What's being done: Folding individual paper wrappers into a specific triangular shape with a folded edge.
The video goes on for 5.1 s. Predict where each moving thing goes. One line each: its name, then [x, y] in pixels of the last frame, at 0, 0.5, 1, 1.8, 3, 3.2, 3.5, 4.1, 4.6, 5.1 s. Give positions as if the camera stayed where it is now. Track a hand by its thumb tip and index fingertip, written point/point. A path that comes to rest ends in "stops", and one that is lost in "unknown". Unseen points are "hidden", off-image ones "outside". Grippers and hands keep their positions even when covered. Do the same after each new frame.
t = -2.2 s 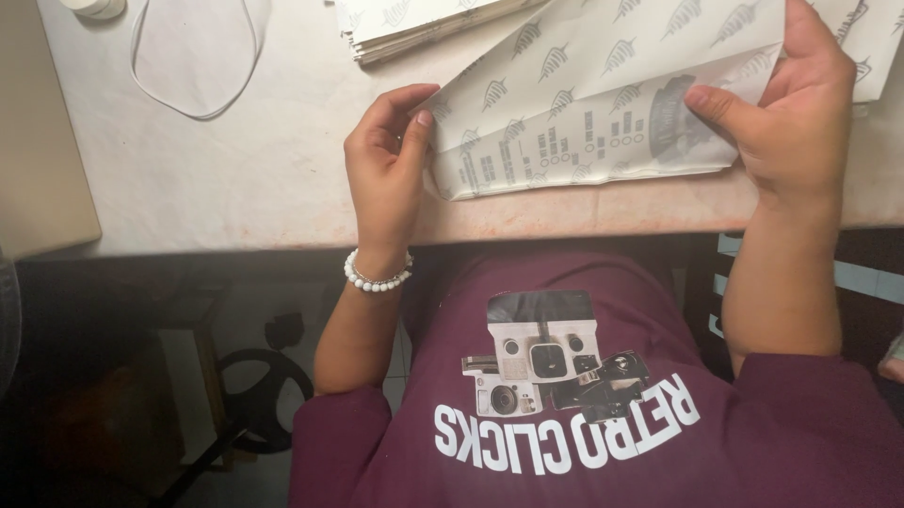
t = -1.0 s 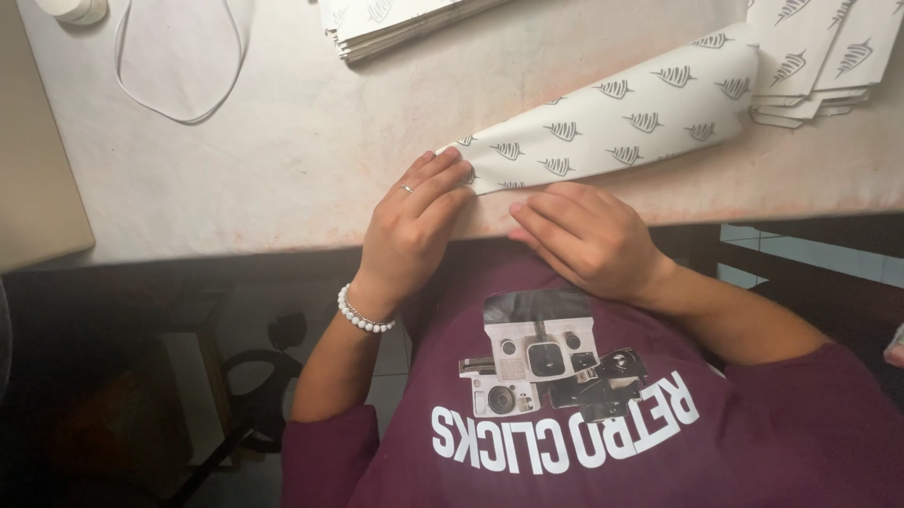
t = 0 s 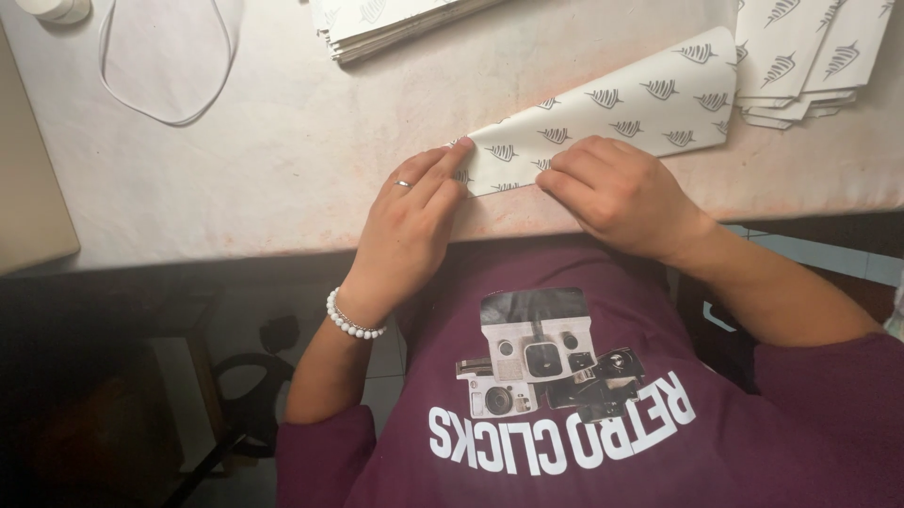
leaf-print paper wrapper: [593, 120] [589, 118] [594, 123] [595, 119] [594, 122] [602, 120] [594, 121] outside outside outside
stack of folded paper wrappers: [805, 56] [805, 56] [805, 56] [805, 56] [805, 56] [805, 56] [805, 56] [805, 56] [805, 56] outside
left hand: [458, 191]/[460, 196] [449, 192]/[453, 201] [443, 193]/[469, 199] [467, 187]/[482, 185] [458, 197]/[500, 168] [465, 193]/[506, 178] [466, 193]/[512, 179] [617, 50]/[607, 57] outside outside
right hand: [546, 182]/[541, 172] [544, 140]/[538, 115] [599, 172]/[605, 150] [634, 159]/[634, 155] [683, 53]/[681, 40] [675, 76]/[700, 36] [639, 167]/[631, 167] [802, 95]/[892, 6] outside outside

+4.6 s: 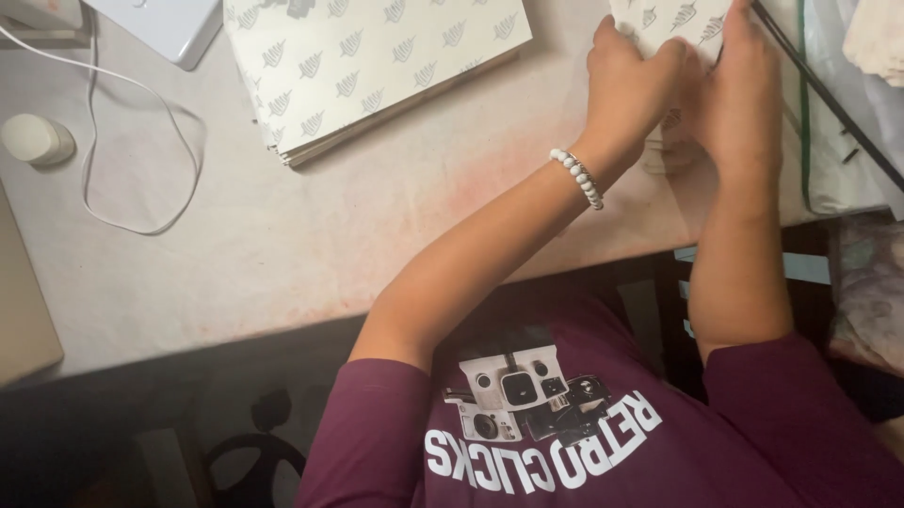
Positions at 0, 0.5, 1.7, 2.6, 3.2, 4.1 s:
stack of folded paper wrappers: [675, 120] [671, 80] [669, 69] [794, 48] [787, 86] [616, 136]
left hand: [676, 47]/[635, 30] [669, 56]/[618, 34] [672, 49]/[589, 1] [672, 126]/[665, 47] [671, 129]/[658, 104] [549, 173]/[465, 20]
right hand: [692, 47]/[710, 26] [682, 52]/[681, 10] [680, 36]/outside [704, 147]/[756, 51] [715, 149]/[750, 89] [677, 125]/[637, 103]

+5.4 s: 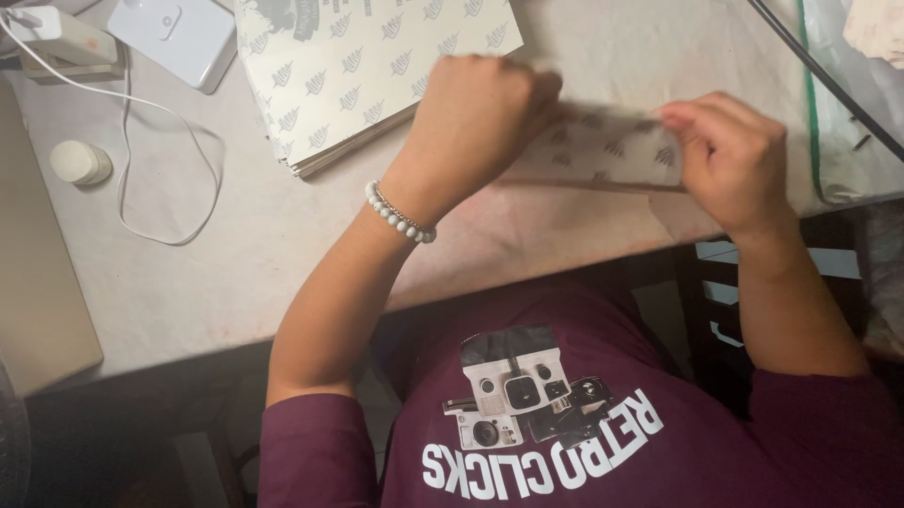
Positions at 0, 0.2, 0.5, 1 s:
stack of folded paper wrappers: [593, 144] [660, 59] [659, 38] [642, 55]
flat printed wrapper sheet: [370, 59] [370, 59] [370, 59] [351, 54]
right hand: [672, 112]/[666, 108] [730, 63]/[720, 61] [731, 57]/[729, 59] [420, 86]/[396, 90]

